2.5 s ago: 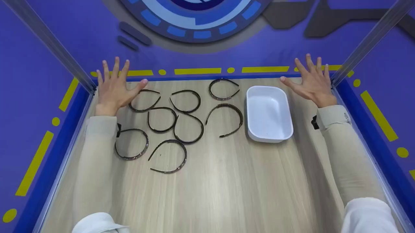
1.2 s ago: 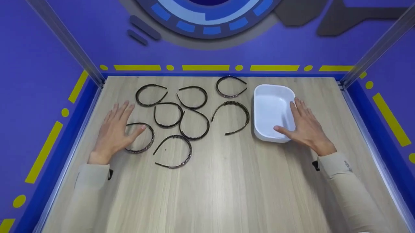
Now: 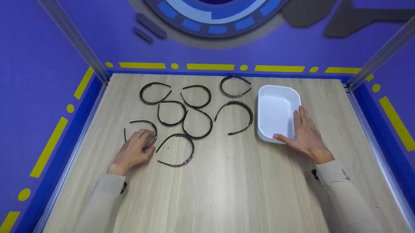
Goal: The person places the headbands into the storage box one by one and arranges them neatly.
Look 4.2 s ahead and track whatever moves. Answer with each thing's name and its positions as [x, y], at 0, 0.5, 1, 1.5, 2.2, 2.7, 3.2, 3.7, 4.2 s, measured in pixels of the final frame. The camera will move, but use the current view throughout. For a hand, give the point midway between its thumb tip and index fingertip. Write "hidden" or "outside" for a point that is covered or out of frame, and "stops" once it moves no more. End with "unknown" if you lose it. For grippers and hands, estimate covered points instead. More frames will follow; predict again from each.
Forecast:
black beaded headband: [141, 135] [141, 135] [140, 135] [136, 137] [138, 135] [139, 131] [137, 127] [139, 121] [148, 114]
left hand: [157, 142] [157, 142] [155, 142] [153, 142] [154, 141] [154, 139] [152, 136] [155, 131] [163, 125]

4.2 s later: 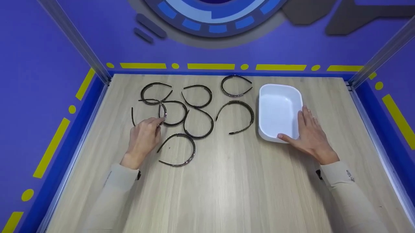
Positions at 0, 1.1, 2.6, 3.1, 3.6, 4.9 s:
black beaded headband: [149, 114] [185, 94] [249, 80] [265, 87] [279, 94] [278, 115]
left hand: [164, 125] [198, 108] [257, 98] [272, 105] [284, 113] [271, 114]

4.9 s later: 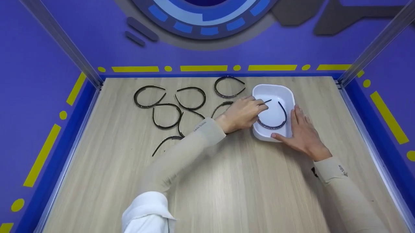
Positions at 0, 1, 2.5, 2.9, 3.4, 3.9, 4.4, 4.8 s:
left hand: [264, 114] [207, 120] [180, 142] [181, 141] [179, 141] stops

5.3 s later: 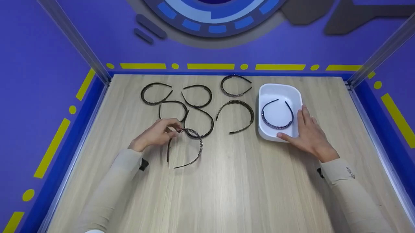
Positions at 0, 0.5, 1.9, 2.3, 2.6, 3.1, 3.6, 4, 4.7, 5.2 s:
black beaded headband: [185, 148] [192, 142] [222, 118] [232, 116] [241, 113] [256, 108] [272, 103] [282, 99] [286, 95] [276, 109]
left hand: [183, 134] [186, 130] [214, 106] [225, 104] [233, 101] [246, 97] [259, 92] [269, 89] [273, 86] [269, 86]

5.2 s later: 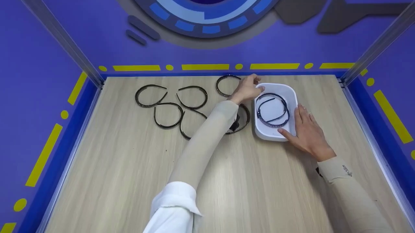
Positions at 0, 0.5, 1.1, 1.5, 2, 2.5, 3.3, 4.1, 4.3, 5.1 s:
left hand: [265, 86] [255, 84] [222, 80] [198, 85] [180, 98] [180, 118] [179, 127] [178, 124] [179, 124] [183, 120]

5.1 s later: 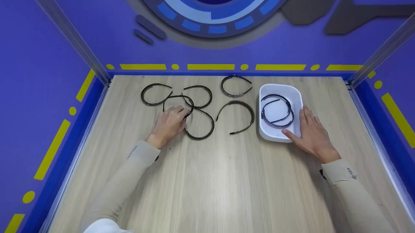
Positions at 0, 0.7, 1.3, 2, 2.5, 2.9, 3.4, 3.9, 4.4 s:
black toothed headband: [178, 108] [197, 102] [213, 99] [235, 92] [255, 91] [271, 92] [284, 94] [276, 110] [276, 110]
left hand: [187, 119] [205, 116] [220, 115] [243, 108] [262, 109] [277, 109] [290, 111] [282, 112] [277, 107]

